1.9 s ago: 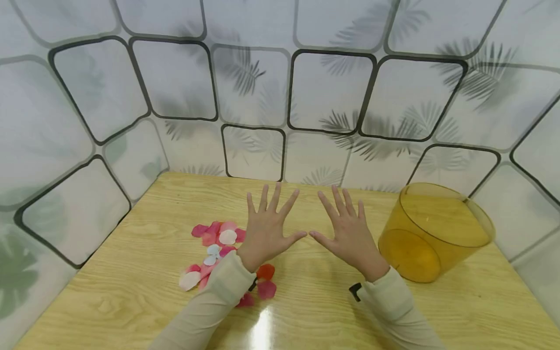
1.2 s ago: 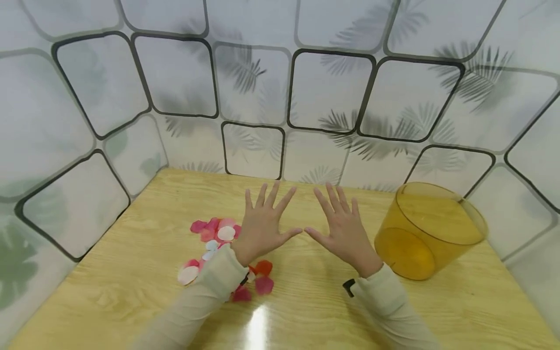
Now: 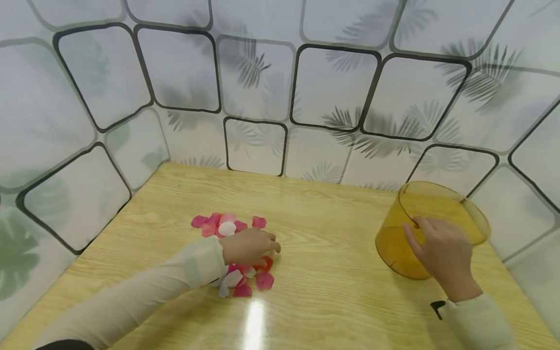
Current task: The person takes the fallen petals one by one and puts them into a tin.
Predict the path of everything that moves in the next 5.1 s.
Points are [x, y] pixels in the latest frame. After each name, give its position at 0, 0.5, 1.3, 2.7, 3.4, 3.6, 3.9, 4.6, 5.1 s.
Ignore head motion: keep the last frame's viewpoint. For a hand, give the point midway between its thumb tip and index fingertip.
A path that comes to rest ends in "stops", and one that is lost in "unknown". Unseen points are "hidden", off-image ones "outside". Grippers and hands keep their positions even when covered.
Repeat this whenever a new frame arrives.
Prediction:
translucent yellow container: [428, 229] [425, 227] [416, 224] stops
red petal: [266, 263] [267, 263] [273, 259] [411, 192] [397, 262] stops
left hand: [272, 260] [268, 263] [271, 260] [406, 193] [413, 202] [404, 199] [365, 202] [279, 264] [271, 282]

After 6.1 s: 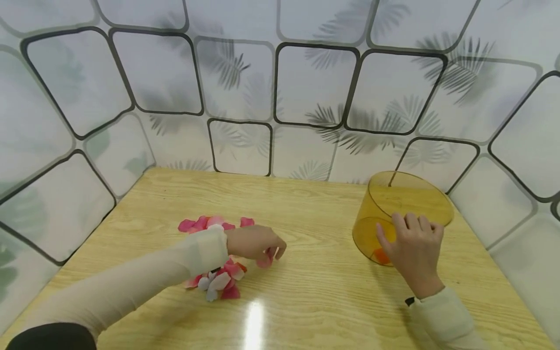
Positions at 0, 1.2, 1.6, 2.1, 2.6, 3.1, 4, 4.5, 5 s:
pink petal: [264, 261] [351, 195] [394, 189] hidden hidden hidden hidden hidden hidden
pink petal: [247, 222] [247, 222] [247, 222] [247, 222] [247, 222] [247, 222] [249, 223] [251, 219] [294, 195]
left hand: [273, 262] [359, 197] [400, 192] [383, 196] [282, 225] [252, 226] [250, 223] [253, 221] [296, 197]
right hand: [387, 221] [388, 221] [389, 222] [388, 222] [386, 221] [385, 218] [380, 213] [380, 214] [382, 217]

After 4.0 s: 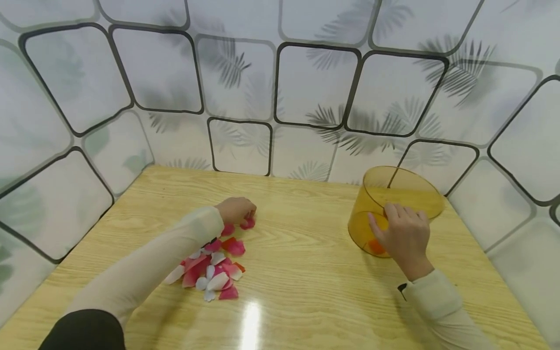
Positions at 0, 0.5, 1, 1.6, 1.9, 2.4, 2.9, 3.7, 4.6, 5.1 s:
pink petal: [248, 224] [250, 219] [295, 196] [379, 182] [390, 185] hidden hidden hidden hidden hidden
left hand: [249, 223] [252, 221] [296, 198] [379, 184] [390, 194] [357, 202] [286, 232] [237, 261] [238, 261] [238, 254]

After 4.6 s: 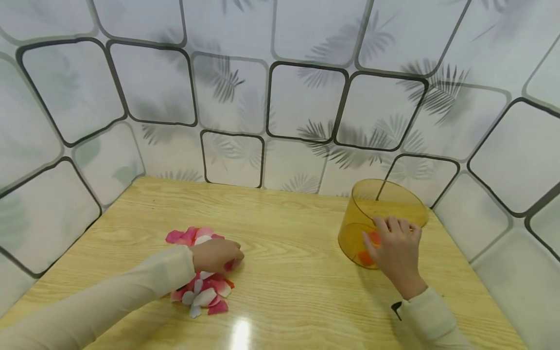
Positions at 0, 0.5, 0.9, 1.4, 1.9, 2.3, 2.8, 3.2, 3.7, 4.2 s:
pink petal: [229, 264] [232, 261] [230, 258] [224, 251] [241, 233] [283, 206] [359, 181] [360, 210] [360, 237] [360, 237]
left hand: [229, 272] [229, 264] [233, 261] [230, 253] [246, 238] [289, 210] [363, 186] [373, 192] [363, 190] [334, 207]

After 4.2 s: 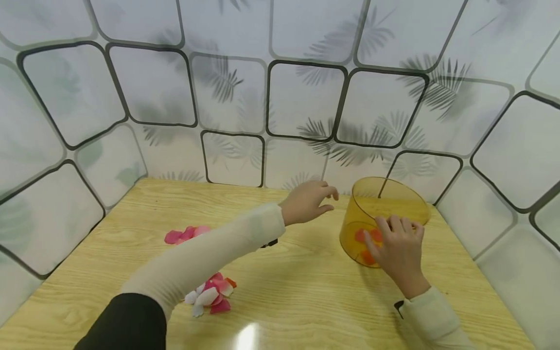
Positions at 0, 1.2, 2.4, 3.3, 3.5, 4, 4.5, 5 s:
red petal: [224, 249] [224, 249] [224, 249] [226, 245] [228, 242] [243, 226] [267, 220] [271, 219]
left hand: [335, 205] [256, 235] [235, 243] [228, 247] [228, 246] [244, 232] [269, 226] [274, 224]

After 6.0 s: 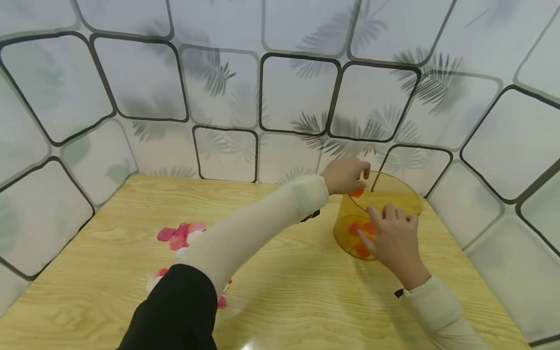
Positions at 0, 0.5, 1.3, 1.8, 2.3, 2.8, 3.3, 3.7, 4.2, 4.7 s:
red petal: [356, 192] [353, 220] stops
left hand: [365, 184] [351, 192] [269, 228] [245, 238] [216, 236] [201, 235] [202, 237] [201, 235] [199, 236] [199, 230]

